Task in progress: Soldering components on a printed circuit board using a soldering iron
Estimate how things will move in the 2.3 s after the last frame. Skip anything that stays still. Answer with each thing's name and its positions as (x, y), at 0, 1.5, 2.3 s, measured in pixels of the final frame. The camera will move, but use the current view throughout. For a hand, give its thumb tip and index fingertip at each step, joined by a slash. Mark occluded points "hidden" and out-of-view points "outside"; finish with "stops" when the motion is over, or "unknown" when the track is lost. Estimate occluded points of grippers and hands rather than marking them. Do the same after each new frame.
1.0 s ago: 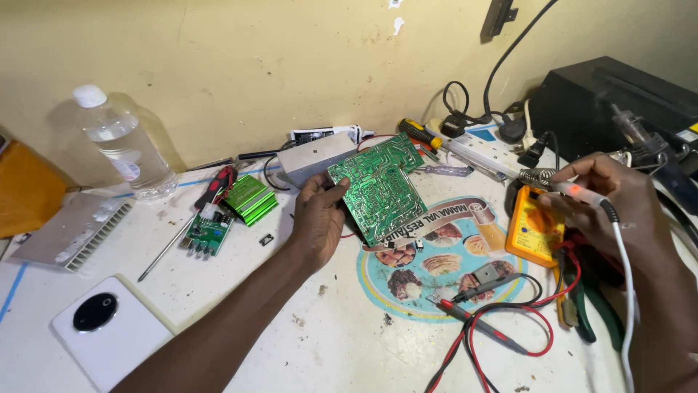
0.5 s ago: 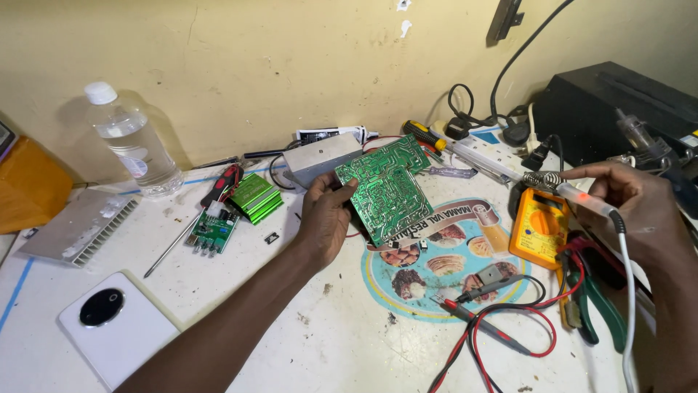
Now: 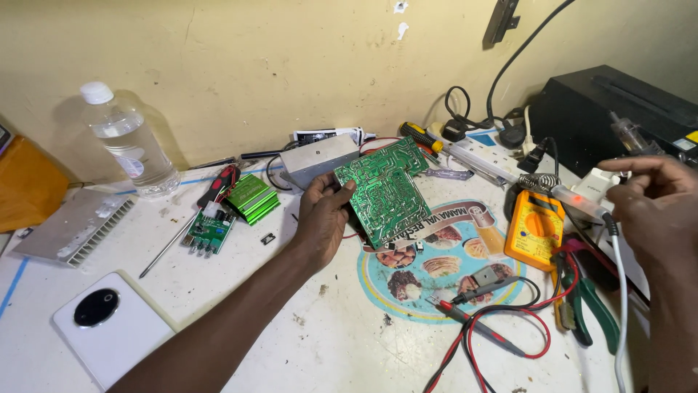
left hand: (352, 184)/(343, 172) (348, 191)/(344, 168) (161, 130)/(75, 113)
right hand: (615, 188)/(607, 165) (568, 303)/(572, 286) (562, 334)/(564, 306)

